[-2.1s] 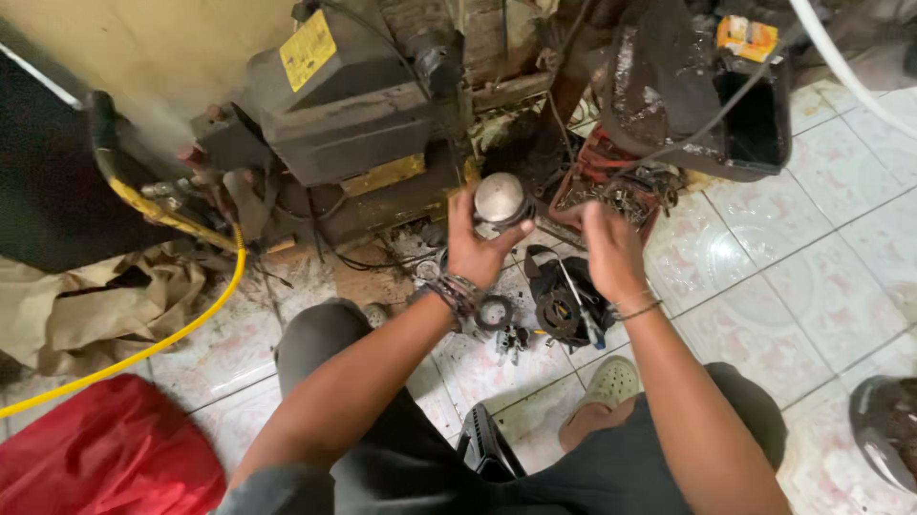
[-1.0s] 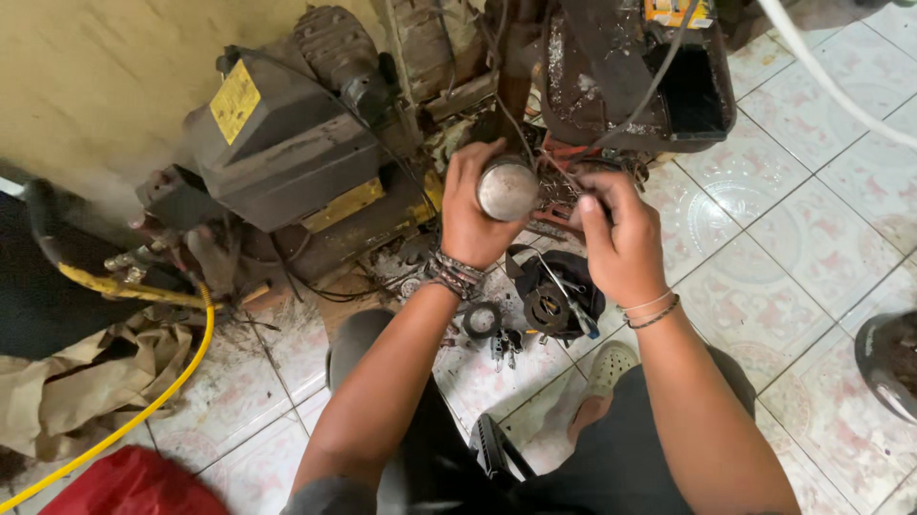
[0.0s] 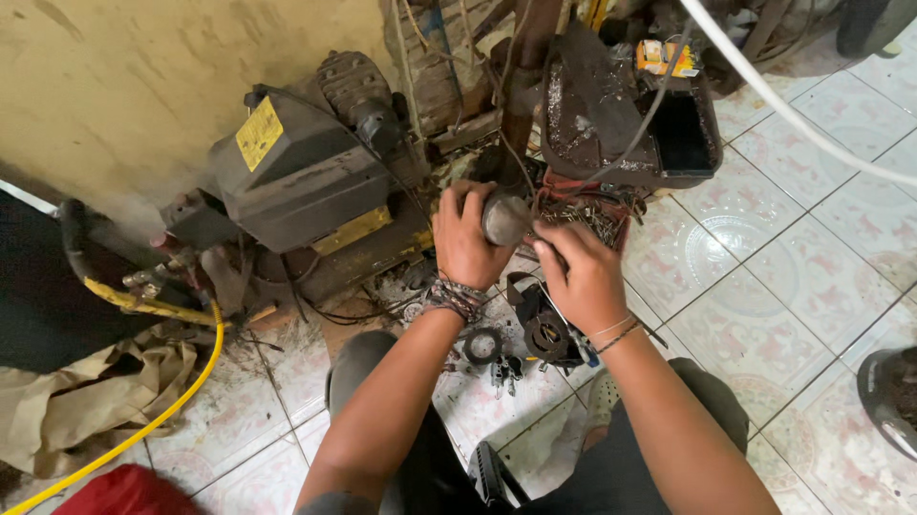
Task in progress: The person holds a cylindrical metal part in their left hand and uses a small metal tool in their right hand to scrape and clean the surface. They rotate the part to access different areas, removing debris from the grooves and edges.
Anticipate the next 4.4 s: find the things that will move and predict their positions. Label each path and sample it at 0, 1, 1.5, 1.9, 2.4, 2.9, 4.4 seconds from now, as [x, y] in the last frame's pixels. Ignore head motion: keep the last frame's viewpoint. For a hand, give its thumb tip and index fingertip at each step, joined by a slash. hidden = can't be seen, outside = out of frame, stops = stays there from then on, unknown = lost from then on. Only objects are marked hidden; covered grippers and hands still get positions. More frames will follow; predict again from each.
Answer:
metal piston: [504, 219] [498, 224] [484, 220] [484, 223] [488, 221] [491, 228] [500, 234]
dark hacksaw blade: [648, 330] [526, 247] [523, 248] [529, 245] [519, 241] [534, 249] [652, 301]
left hand: [520, 229]/[493, 189] [509, 239]/[488, 198] [514, 243]/[478, 203] [512, 242]/[477, 205] [508, 246]/[478, 194] [521, 256]/[498, 206] [518, 260]/[485, 210]
right hand: [539, 243]/[534, 230] [533, 249]/[523, 240] [540, 245]/[528, 235] [543, 245]/[537, 236] [533, 253]/[524, 249] [555, 254]/[546, 244] [546, 246]/[534, 227]

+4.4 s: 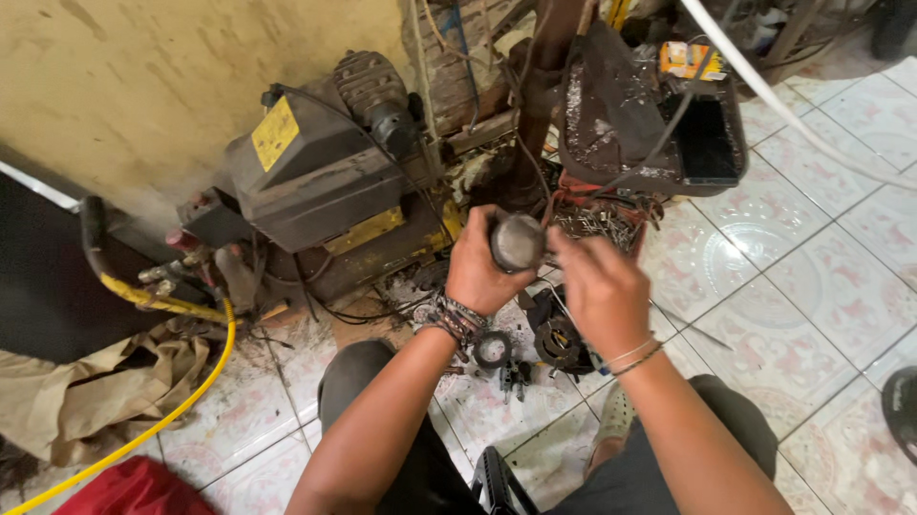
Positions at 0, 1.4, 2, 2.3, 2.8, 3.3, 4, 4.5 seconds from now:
metal piston: [517, 242] [529, 252] [531, 254] [528, 253] [515, 240] [519, 234] [496, 256] [517, 257]
dark hacksaw blade: [673, 318] [565, 249] [557, 243] [680, 358] [567, 227] [725, 353] [690, 329] [685, 322]
left hand: [534, 268]/[502, 216] [546, 258]/[524, 217] [546, 260]/[526, 224] [543, 262]/[527, 215] [534, 252]/[511, 213] [544, 258]/[511, 202] [525, 272]/[494, 220] [534, 272]/[516, 230]
right hand: [564, 256]/[553, 236] [578, 271]/[564, 235] [578, 259]/[559, 228] [572, 271]/[548, 237] [587, 235]/[566, 201] [582, 240]/[551, 217] [556, 274]/[529, 254] [563, 293]/[534, 263]

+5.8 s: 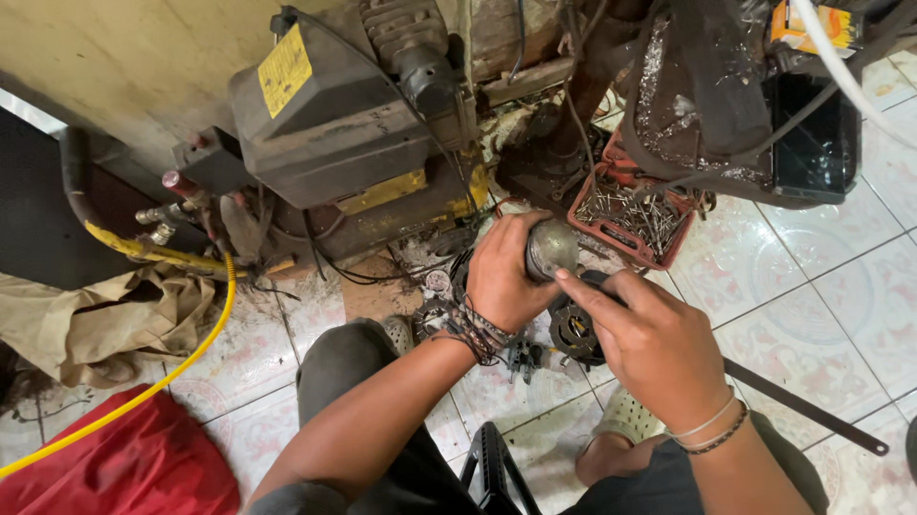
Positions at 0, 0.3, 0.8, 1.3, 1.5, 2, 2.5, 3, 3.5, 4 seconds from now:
left hand: [566, 265]/[549, 218] [571, 261]/[545, 212] [572, 262]/[549, 212] [571, 258]/[538, 211] [571, 258]/[543, 212] [573, 262]/[550, 219] [585, 277]/[545, 204] [584, 268]/[554, 222] [579, 265]/[557, 226] [589, 260]/[550, 215]
right hand: [605, 313]/[560, 274] [613, 316]/[563, 276] [614, 316]/[566, 275] [626, 307]/[569, 271] [613, 303]/[567, 271] [602, 299]/[557, 275] [608, 325]/[568, 282] [606, 317]/[572, 279] stops

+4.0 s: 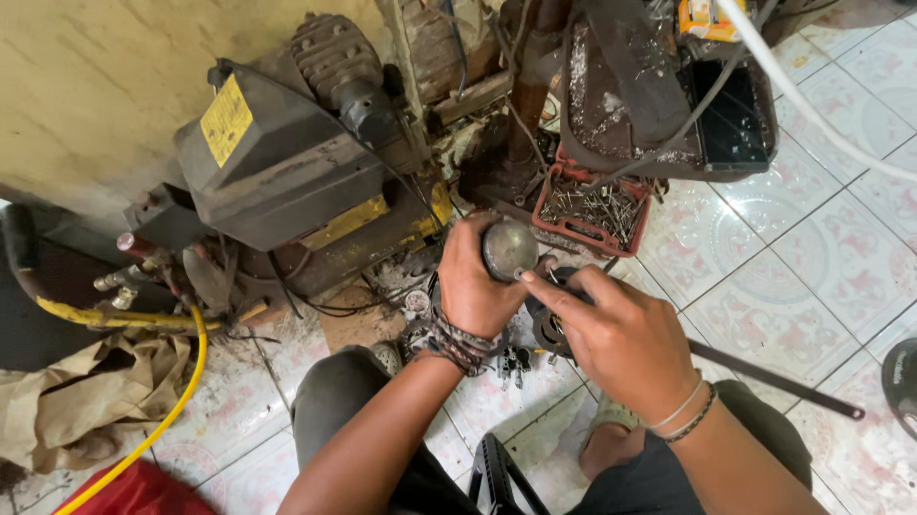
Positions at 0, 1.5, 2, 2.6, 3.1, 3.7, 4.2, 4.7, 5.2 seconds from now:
metal piston: [509, 249] [510, 272] [512, 266] [508, 256] [516, 254] [525, 267] [513, 254] [516, 255] [527, 259]
dark hacksaw blade: [714, 355] [711, 373] [719, 376] [711, 377] [698, 372] [714, 369] [723, 365] [721, 361] [714, 363]
left hand: [544, 259]/[501, 222] [533, 282]/[507, 238] [529, 272]/[502, 233] [521, 262]/[496, 225] [540, 267]/[509, 218] [552, 282]/[525, 230] [540, 268]/[506, 226] [531, 267]/[508, 224] [536, 270]/[521, 231]
right hand: [575, 312]/[526, 277] [563, 318]/[524, 288] [572, 326]/[522, 293] [567, 324]/[517, 285] [560, 298]/[525, 273] [569, 308]/[526, 286] [577, 314]/[533, 293] [575, 315]/[533, 293] [565, 315]/[528, 278]

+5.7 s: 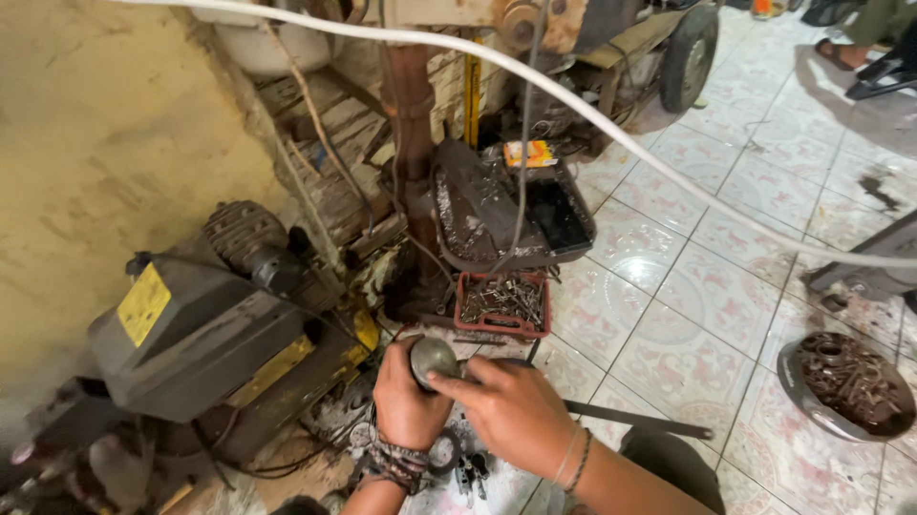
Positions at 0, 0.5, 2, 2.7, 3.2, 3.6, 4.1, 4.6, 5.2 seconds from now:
metal piston: [433, 362] [420, 359] [418, 361] [433, 364] [418, 365] [427, 367] [411, 366] [402, 359] [432, 369]
dark hacksaw blade: [590, 411] [596, 410] [591, 417] [587, 412] [585, 415] [575, 420] [578, 426] [590, 423] [579, 418]
left hand: [445, 371]/[420, 341] [440, 369]/[407, 340] [440, 365]/[405, 328] [452, 373]/[417, 328] [442, 369]/[412, 341] [435, 373]/[415, 348] [436, 364]/[400, 338] [437, 364]/[380, 330] [464, 373]/[428, 343]

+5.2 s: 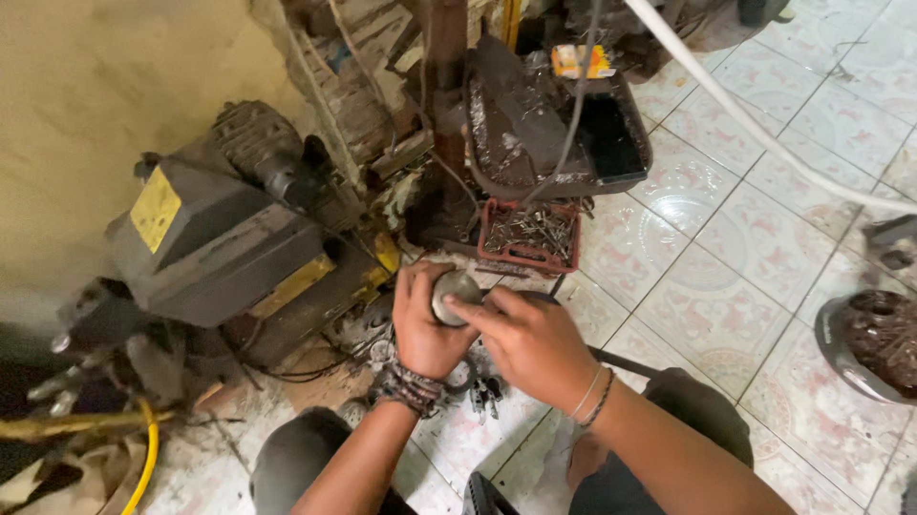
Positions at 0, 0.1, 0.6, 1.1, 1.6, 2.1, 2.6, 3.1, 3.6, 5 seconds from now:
metal piston: [456, 296] [445, 292] [425, 289] [435, 300] [450, 314] [433, 303] [450, 309] [440, 308] [463, 317] [453, 306]
dark hacksaw blade: [613, 359] [619, 356] [603, 360] [611, 362] [624, 367] [631, 364] [627, 370] [625, 366] [632, 356] [633, 378]
left hand: [489, 302]/[453, 268] [481, 297]/[443, 263] [458, 289]/[414, 258] [471, 299]/[424, 270] [481, 312]/[446, 277] [466, 302]/[426, 269] [479, 306]/[444, 272] [471, 306]/[433, 274] [493, 322]/[462, 277] [477, 303]/[447, 269]
right hand: [489, 328]/[451, 310] [492, 325]/[454, 312] [484, 326]/[449, 315] [488, 323]/[451, 296] [486, 309]/[452, 288] [495, 309]/[460, 290] [488, 309]/[456, 286] [488, 309]/[451, 293] stops

